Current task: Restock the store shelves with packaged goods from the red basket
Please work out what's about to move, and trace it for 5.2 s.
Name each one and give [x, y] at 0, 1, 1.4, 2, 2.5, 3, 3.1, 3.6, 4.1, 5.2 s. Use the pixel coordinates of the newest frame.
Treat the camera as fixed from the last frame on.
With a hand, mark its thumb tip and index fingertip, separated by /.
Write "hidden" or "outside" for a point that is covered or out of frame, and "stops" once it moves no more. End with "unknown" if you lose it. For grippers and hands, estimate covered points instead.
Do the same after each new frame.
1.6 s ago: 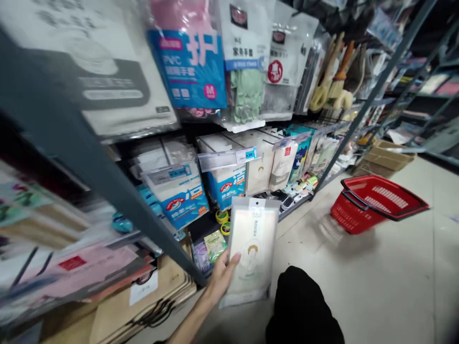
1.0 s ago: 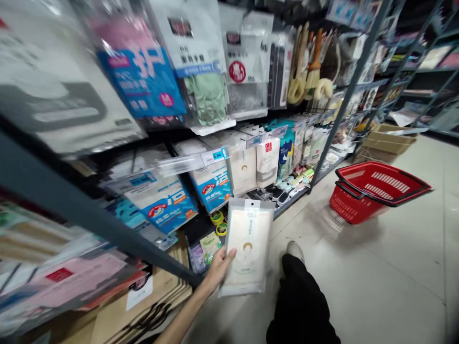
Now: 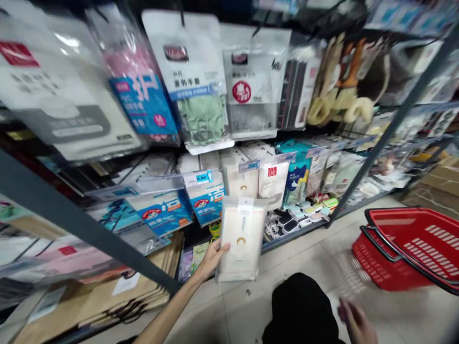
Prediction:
cream cloth packet with gold ring logo: [241, 240] [249, 229] [247, 207] [249, 200] [251, 201] [250, 201] [249, 200] [249, 201] [249, 202] [246, 197]
left hand: [232, 243]/[234, 238] [238, 227]/[240, 225] [236, 212]/[228, 196] [236, 205]/[232, 187] [239, 210]/[237, 192] [238, 205]/[234, 188] stops
right hand: [337, 283]/[336, 284] [261, 214]/[261, 213] unknown

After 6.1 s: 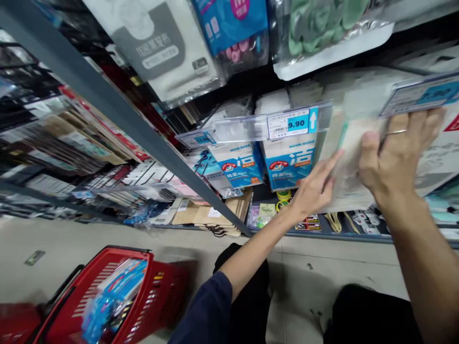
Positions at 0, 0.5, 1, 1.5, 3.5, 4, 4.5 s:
cream cloth packet with gold ring logo: [355, 164] [346, 163] [337, 160] [359, 160] hidden hidden [353, 161]
blue and white cleaning cloth packet: [120, 282] [120, 282] [120, 282] [120, 282] [120, 282] [155, 273] [202, 260]
left hand: [333, 176]/[343, 148] [328, 172]/[334, 146] [331, 166]/[329, 158] [399, 128]/[376, 122] unknown
right hand: [364, 138]/[387, 99] [348, 145]/[394, 112] [349, 157]/[379, 126] outside/[452, 102] unknown

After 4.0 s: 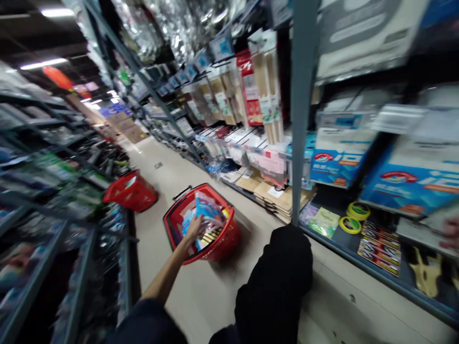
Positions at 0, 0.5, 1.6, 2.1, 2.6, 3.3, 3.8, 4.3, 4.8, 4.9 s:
blue and white cleaning cloth packet: [234, 214] [275, 221] [375, 204] [332, 189] [335, 172] [333, 174] [338, 164] [337, 161] stops

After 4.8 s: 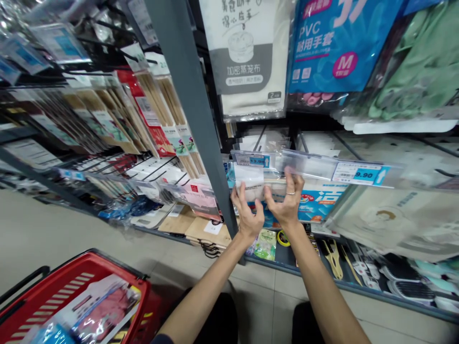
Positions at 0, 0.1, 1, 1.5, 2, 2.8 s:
left hand: [256, 201]/[243, 184] [256, 199]/[242, 181] [262, 185]/[253, 163] [259, 186]/[252, 165] [259, 185]/[251, 166] [258, 182]/[257, 169]
right hand: [268, 188]/[287, 170] [267, 187]/[287, 169] [269, 178]/[274, 159] [265, 180]/[267, 168] [264, 179]/[262, 172] [263, 176]/[271, 155]

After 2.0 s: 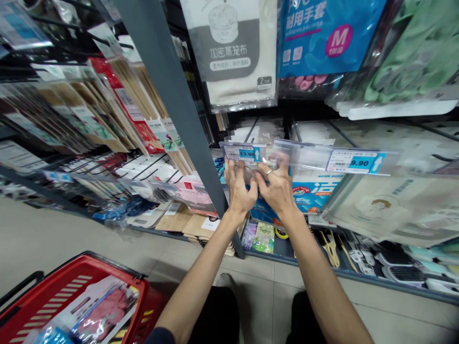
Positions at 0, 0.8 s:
right hand: [257, 172]/[255, 164] [256, 168]/[264, 146]

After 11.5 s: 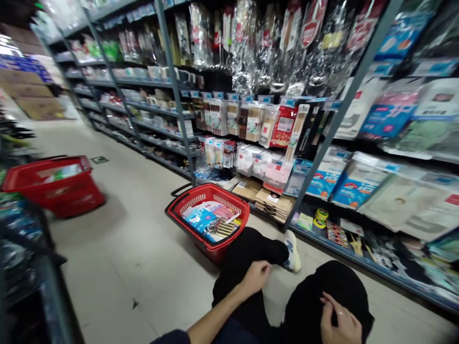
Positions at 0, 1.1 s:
left hand: [266, 264]/[270, 267] [214, 234]/[211, 225]

